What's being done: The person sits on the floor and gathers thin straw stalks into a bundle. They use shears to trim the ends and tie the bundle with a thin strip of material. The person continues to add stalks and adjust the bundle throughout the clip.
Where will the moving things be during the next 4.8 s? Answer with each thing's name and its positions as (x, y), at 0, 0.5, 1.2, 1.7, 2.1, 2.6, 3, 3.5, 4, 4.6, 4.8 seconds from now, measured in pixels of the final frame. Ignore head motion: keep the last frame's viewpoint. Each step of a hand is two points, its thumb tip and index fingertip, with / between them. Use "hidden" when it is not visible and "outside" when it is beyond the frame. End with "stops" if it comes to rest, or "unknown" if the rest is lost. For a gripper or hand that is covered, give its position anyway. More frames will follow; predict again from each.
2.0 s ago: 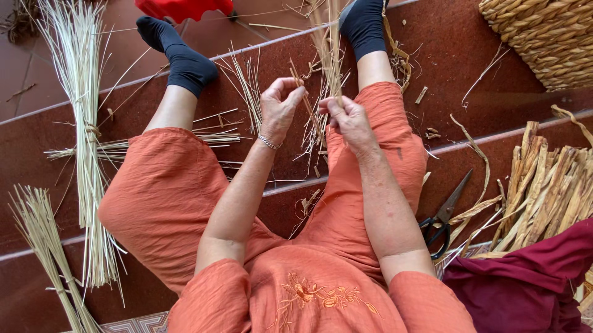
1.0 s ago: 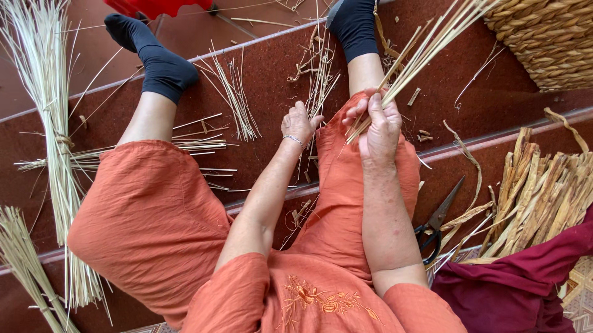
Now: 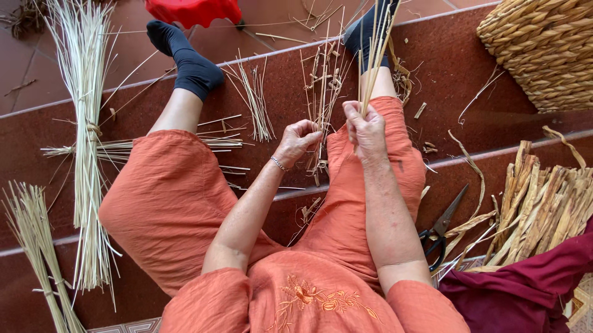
bundle of thin straw stalks: (372, 69) (387, 68) (378, 75) (425, 69) (432, 73) (459, 81) (453, 72) (441, 71) (425, 61) (415, 59) (397, 62)
single straw stalk: hidden hidden hidden hidden hidden hidden hidden hidden (317, 76) (313, 91) (301, 78)
left hand: (326, 129)/(325, 129) (325, 125)/(325, 126) (351, 88)/(352, 90) (319, 39)/(303, 29) (336, 124)/(342, 126) (318, 77)/(316, 71) (351, 102)/(359, 100) (340, 106)/(343, 103) (325, 94)/(316, 98) (316, 98)/(314, 96) (309, 87)/(308, 81)
right hand: (347, 106)/(345, 106) (350, 107)/(352, 105) (343, 123)/(345, 119) (380, 101)/(383, 100) (385, 95)/(388, 94) (408, 94)/(408, 96) (400, 90)/(398, 90) (398, 89)/(383, 91) (393, 85)/(380, 87) (384, 87)/(373, 88) (367, 94)/(361, 96)

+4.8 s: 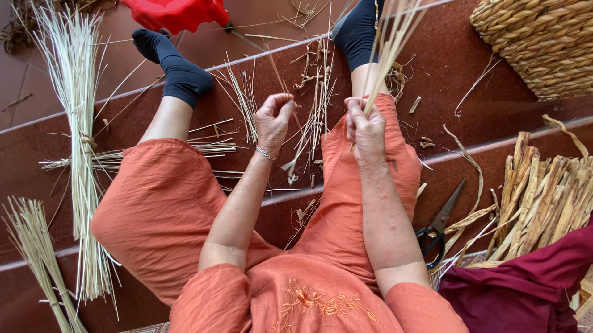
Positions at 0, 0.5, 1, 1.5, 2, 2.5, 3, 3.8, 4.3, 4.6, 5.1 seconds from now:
bundle of thin straw stalks: (382, 69) (362, 77) (333, 82) (323, 86) (370, 74) (409, 66) (382, 70) (398, 73) (386, 73) (370, 73) (362, 74)
single straw stalk: (284, 90) (265, 80) (265, 81) (280, 69) hidden hidden hidden hidden hidden hidden hidden
left hand: (293, 98)/(292, 93) (276, 86)/(276, 81) (274, 87)/(274, 83) (291, 87)/(292, 81) (290, 90)/(294, 87) (336, 114)/(325, 119) (320, 124)/(323, 126) (307, 119)/(302, 120) (312, 124)/(306, 125) (306, 133)/(305, 132) (315, 146)/(318, 145)
right hand: (353, 104)/(347, 105) (335, 119)/(333, 121) (323, 129)/(318, 133) (311, 139)/(311, 140) (338, 119)/(334, 125) (364, 98)/(360, 94) (349, 104)/(344, 99) (371, 96)/(359, 104) (363, 98)/(352, 101) (349, 104)/(339, 107) (337, 112)/(338, 116)

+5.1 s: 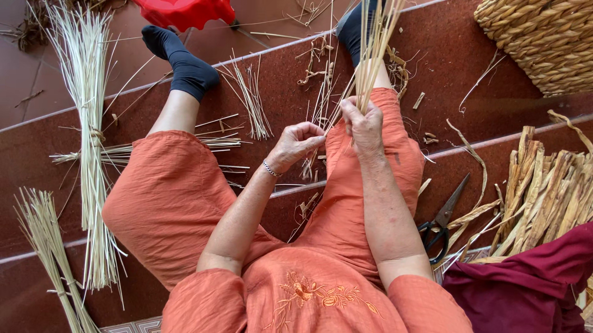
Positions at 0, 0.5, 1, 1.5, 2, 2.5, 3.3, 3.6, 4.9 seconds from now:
bundle of thin straw stalks: (369, 65) (402, 72) (403, 75) (438, 77) (403, 78) (374, 76) (375, 67) (328, 78) (257, 79)
thin flat straw strip: (338, 111) (341, 125) (345, 109) (347, 120) hidden hidden (221, 115) (227, 50) hidden
left hand: (321, 137)/(323, 137) (309, 129)/(311, 130) (319, 145)/(320, 142) (313, 152)/(314, 152) (307, 141)/(310, 140) (315, 133)/(317, 131) (275, 121)/(282, 123) (281, 101)/(286, 98) (297, 101)/(306, 100)
right hand: (344, 103)/(344, 107) (366, 98)/(364, 102) (364, 100)/(364, 100) (384, 96)/(379, 97) (355, 110)/(344, 104) (329, 111)/(325, 106) (345, 106)/(341, 109) (314, 122)/(310, 125) (300, 145)/(303, 120)

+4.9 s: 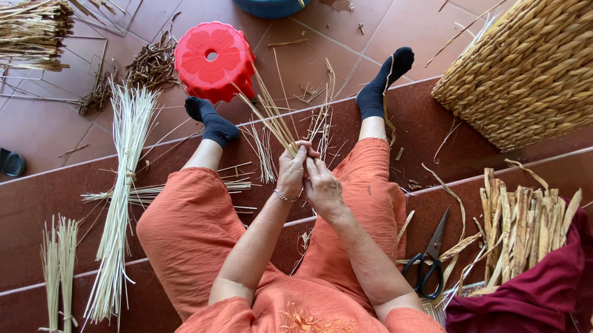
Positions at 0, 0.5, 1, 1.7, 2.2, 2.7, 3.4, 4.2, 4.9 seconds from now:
bundle of thin straw stalks: (276, 125) (271, 136) (271, 144) (276, 143) (279, 146) (281, 146) (279, 150) (285, 151) (282, 136)
black-handled shears: (432, 253) (432, 253) (434, 258) (371, 197) (358, 191) (359, 188) (358, 197) (357, 190) (418, 211)
left hand: (304, 142)/(311, 142) (291, 155)/(296, 153) (291, 161)/(296, 160) (293, 170)/(298, 167) (294, 170)/(298, 166) (295, 173)/(300, 168) (298, 174)/(303, 173) (304, 175)/(311, 174) (299, 157)/(307, 155)
right hand: (306, 175)/(309, 154) (412, 255)/(424, 253) (420, 276)/(437, 270) (398, 230)/(360, 193) (376, 213)/(350, 189) (360, 200)/(349, 185) (371, 214)/(354, 188) (370, 205)/(349, 188) (401, 222)/(423, 212)

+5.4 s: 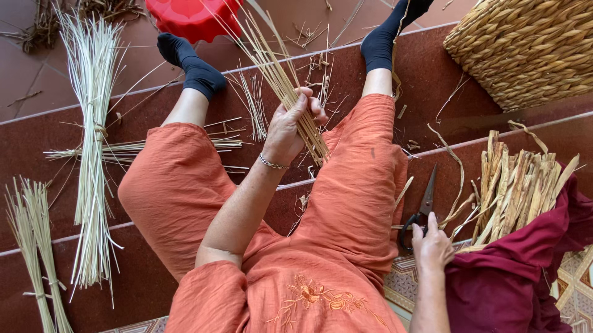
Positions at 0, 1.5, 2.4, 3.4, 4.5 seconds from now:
bundle of thin straw stalks: (283, 88) (302, 84) (295, 76) (281, 75) (382, 53)
left hand: (299, 94)/(309, 93) (320, 121)/(330, 124) (320, 117)/(327, 121) (299, 109)/(309, 113) (318, 121)/(311, 122)
right hand: (415, 228)/(432, 215) (342, 94)/(344, 100) (351, 99)/(347, 108) (414, 77)/(435, 68) (371, 75)/(358, 78)

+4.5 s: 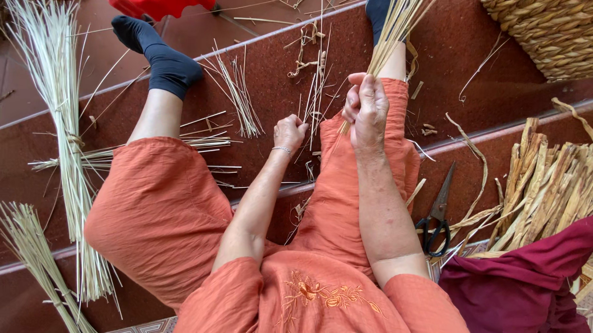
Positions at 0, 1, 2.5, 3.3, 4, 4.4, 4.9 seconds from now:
bundle of thin straw stalks: (385, 48) (342, 59) (376, 58) (380, 54) (376, 54) (388, 52) (386, 49)
left hand: (311, 121)/(303, 122) (321, 114)/(321, 118) (293, 138)/(291, 137) (285, 145)/(284, 146) (245, 122)/(242, 120) (314, 104)/(306, 108) (310, 103)/(308, 105)
right hand: (369, 79)/(353, 82) (333, 94)/(324, 94) (362, 78)/(351, 76) (364, 78)/(353, 77) (362, 76)/(351, 76) (371, 73)/(360, 72) (368, 74)/(357, 72)

